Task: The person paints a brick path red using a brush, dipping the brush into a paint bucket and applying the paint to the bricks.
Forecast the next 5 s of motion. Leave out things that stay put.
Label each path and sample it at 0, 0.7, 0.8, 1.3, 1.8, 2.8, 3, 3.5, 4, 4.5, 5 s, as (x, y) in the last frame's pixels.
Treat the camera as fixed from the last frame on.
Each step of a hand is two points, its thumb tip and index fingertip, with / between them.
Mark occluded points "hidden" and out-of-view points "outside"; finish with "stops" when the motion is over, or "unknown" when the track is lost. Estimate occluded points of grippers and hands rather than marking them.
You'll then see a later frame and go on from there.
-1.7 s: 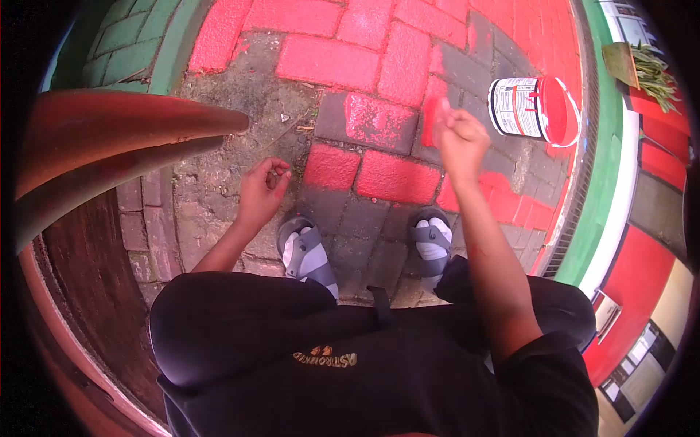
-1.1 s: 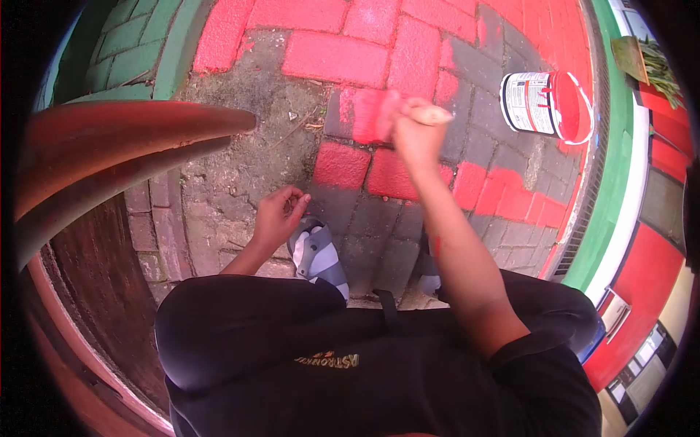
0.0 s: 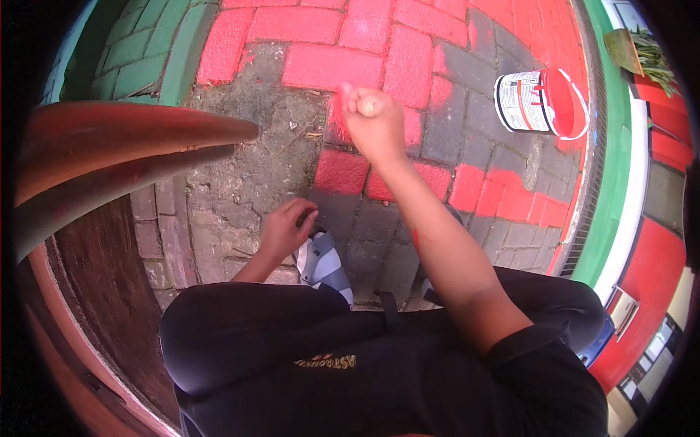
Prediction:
wide paintbrush with wooden handle: (354, 104) (332, 109) (339, 108) (362, 115) (358, 150) (362, 162) (353, 117) (342, 108) (377, 76) (422, 97) (413, 132)
left hand: (315, 214)/(312, 208) (314, 210)/(310, 205) (313, 208)/(308, 205) (314, 204)/(304, 204) (304, 200)/(297, 202) (310, 209)/(302, 206) (313, 208)/(303, 205) (316, 216)/(304, 214) (319, 221)/(307, 219) (322, 217)/(315, 198) (327, 224)/(324, 209)
right hand: (352, 96)/(354, 108) (331, 111)/(333, 114) (334, 107)/(338, 113) (358, 110)/(366, 120) (365, 163)/(368, 162) (362, 176)/(365, 176) (356, 119)/(367, 121) (334, 112)/(342, 118) (371, 79)/(372, 81) (428, 107)/(430, 111) (420, 142)/(419, 144)

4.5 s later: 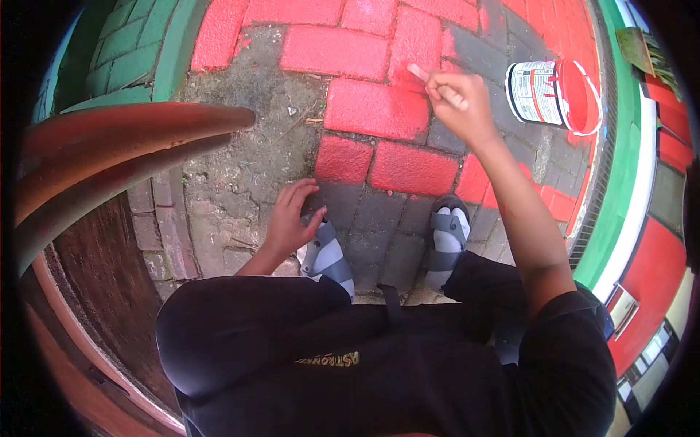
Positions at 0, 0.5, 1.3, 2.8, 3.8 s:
wide paintbrush with wooden handle: (431, 83) (420, 120) (459, 101) (483, 88) (423, 36)
left hand: (322, 208)/(315, 188) (327, 215)/(324, 200) (331, 212)/(328, 200) (321, 208)/(316, 194) (308, 202)/(298, 184)
right hand: (436, 94)/(439, 98) (427, 131)/(426, 133) (463, 90)/(462, 103) (484, 83)/(479, 77) (422, 32)/(428, 36)

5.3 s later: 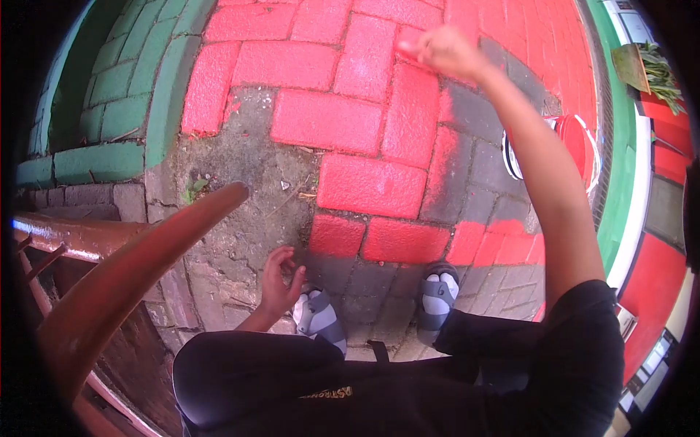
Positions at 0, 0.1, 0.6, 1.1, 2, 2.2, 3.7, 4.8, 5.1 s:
wide paintbrush with wooden handle: (416, 48) (417, 64) (443, 216) (617, 116) (574, 150) (576, 155) (474, 196) (479, 133) (480, 93)
left hand: (301, 269)/(291, 253) (301, 268)/(290, 252) (296, 261)/(286, 248) (293, 293)/(289, 292) (519, 274)/(519, 268) (489, 282)/(485, 275) (469, 289)/(468, 278) (461, 285)/(462, 276) (460, 286)/(460, 274)
right hand: (419, 57)/(436, 57) (424, 59)/(436, 59) (454, 225)/(456, 225) (613, 117)/(616, 134) (571, 148)/(577, 152) (570, 154)/(580, 159) (480, 208)/(486, 209) (480, 139)/(494, 136) (484, 96)/(492, 99)

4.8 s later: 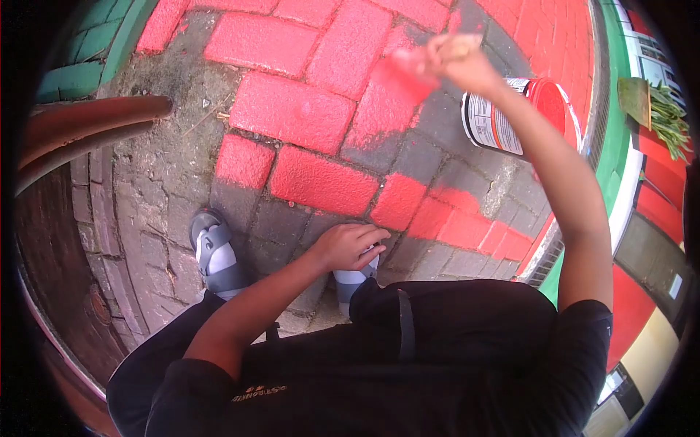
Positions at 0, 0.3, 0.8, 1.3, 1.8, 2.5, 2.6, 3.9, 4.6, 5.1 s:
wide paintbrush with wooden handle: (421, 60) (435, 28) (425, 53) (423, 17) (435, 26) (637, 129) (644, 151) (472, 34) (464, 51) (460, 43)
paint bucket with white handle: (523, 118) (523, 118) (523, 118) (523, 118) (523, 118) (523, 118) (523, 118) (137, 208) (143, 191) (145, 189)
left hand: (382, 248)/(385, 237) (381, 249)/(384, 235) (381, 249)/(382, 236) (381, 247)/(384, 235) (384, 245)/(387, 228) (501, 239)/(520, 217) (554, 205)/(583, 176) (98, 298)/(89, 324) (97, 260)/(85, 264) (68, 213)/(82, 229)
right hand: (422, 67)/(440, 68) (440, 32)/(449, 35) (423, 65)/(435, 64) (426, 10)/(434, 21) (441, 9)/(444, 23) (652, 121)/(648, 109) (651, 135)/(650, 125) (475, 44)/(479, 47) (464, 50)/(480, 57) (463, 44)/(474, 48)

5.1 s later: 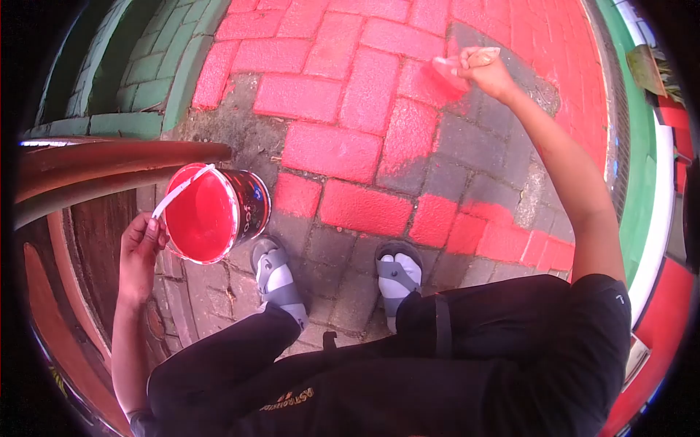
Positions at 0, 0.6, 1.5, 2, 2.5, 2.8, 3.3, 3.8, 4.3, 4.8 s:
wide paintbrush with wooden handle: (453, 69) (445, 71) (419, 78) (481, 89) (400, 178) (429, 103) (419, 147) (404, 147) (381, 167) (388, 163)
left hand: (151, 216)/(162, 230) (183, 247)/(195, 250) (142, 219)/(141, 214) (152, 249)/(140, 222) (139, 204)/(137, 186) (147, 213)/(149, 195) (144, 216)/(148, 204) (135, 214)/(145, 198) (123, 207)/(138, 178) (125, 205)/(141, 179)
right hand: (456, 69)/(465, 70) (448, 71)/(457, 69) (419, 88)/(428, 83) (478, 76)/(480, 76) (408, 191)/(413, 195) (436, 108)/(438, 112) (425, 152)/(435, 153) (402, 146)/(416, 146) (383, 170)/(384, 179) (397, 162)/(397, 174)

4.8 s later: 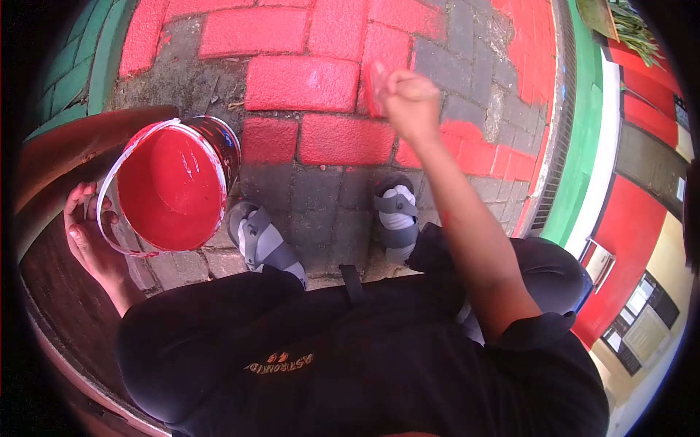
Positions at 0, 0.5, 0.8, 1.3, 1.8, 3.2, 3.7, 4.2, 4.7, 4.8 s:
wide paintbrush with wooden handle: (385, 85) (409, 100) (384, 92) (390, 93) (301, 74) (288, 82) (455, 55) (486, 77) (441, 42) (439, 52)
left hand: (70, 229)/(78, 186) (72, 226)/(86, 181) (75, 223)/(88, 178) (71, 224)/(85, 179) (102, 198)/(94, 178) (89, 212)/(87, 205) (69, 227)/(78, 225) (64, 231)/(70, 223) (68, 230)/(76, 223) (69, 229)/(76, 222)
right hand: (393, 84)/(398, 95) (411, 96)/(422, 103) (386, 91)/(391, 100) (397, 92)/(400, 99) (308, 80)/(350, 93) (306, 85)/(338, 68) (467, 60)/(485, 61) (491, 75)/(498, 76) (435, 42)/(442, 48) (439, 48)/(441, 58)

